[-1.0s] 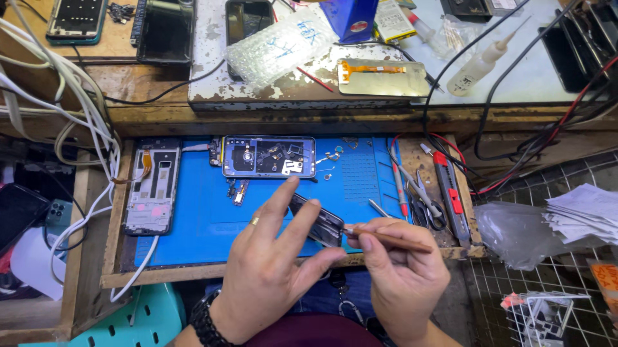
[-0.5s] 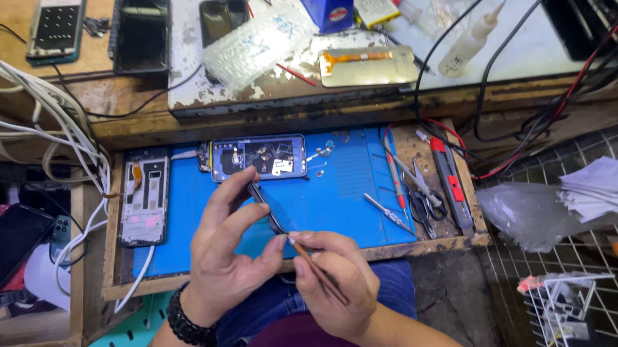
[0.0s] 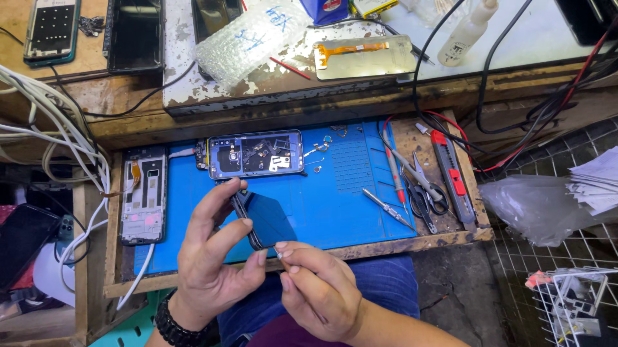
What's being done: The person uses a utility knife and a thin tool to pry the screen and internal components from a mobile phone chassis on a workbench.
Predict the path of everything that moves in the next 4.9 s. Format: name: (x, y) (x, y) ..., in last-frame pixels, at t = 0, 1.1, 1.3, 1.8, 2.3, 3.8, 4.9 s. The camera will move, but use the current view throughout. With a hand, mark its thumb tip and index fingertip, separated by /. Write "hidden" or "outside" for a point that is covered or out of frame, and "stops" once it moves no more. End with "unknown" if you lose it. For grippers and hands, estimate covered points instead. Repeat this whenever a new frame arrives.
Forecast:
black smartphone with loose screen: (263, 221) (258, 224) (258, 225) (256, 225) (254, 226) (249, 224) (250, 217)
thin copper-handled pry tool: (295, 276) (292, 261) (292, 262) (294, 261) (294, 258) (386, 169) (385, 185)
left hand: (266, 249)/(251, 221) (253, 256)/(241, 227) (252, 256)/(240, 227) (249, 257)/(236, 228) (242, 261)/(231, 232) (239, 257)/(231, 226) (255, 254)/(226, 198)
right hand: (283, 274)/(292, 268) (287, 271)/(296, 266) (288, 271)/(295, 266) (292, 268)/(298, 264) (294, 268)/(300, 264) (386, 187)/(389, 168) (278, 251)/(260, 186)

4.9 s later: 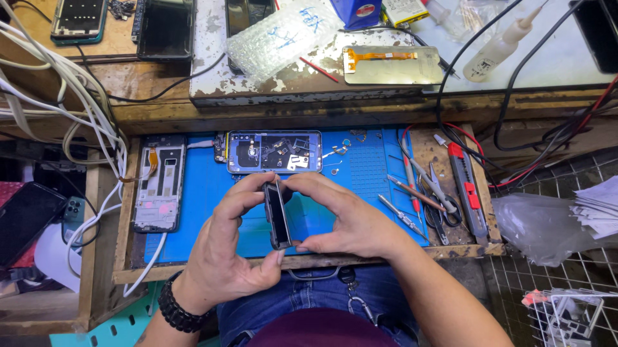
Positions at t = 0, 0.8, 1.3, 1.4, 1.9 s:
black smartphone with loose screen: (279, 214) (272, 218) (265, 222) stops
left hand: (282, 251)/(261, 193) (270, 254)/(250, 198) (278, 265)/(254, 205) (277, 267)/(253, 204) (278, 262)/(255, 199)

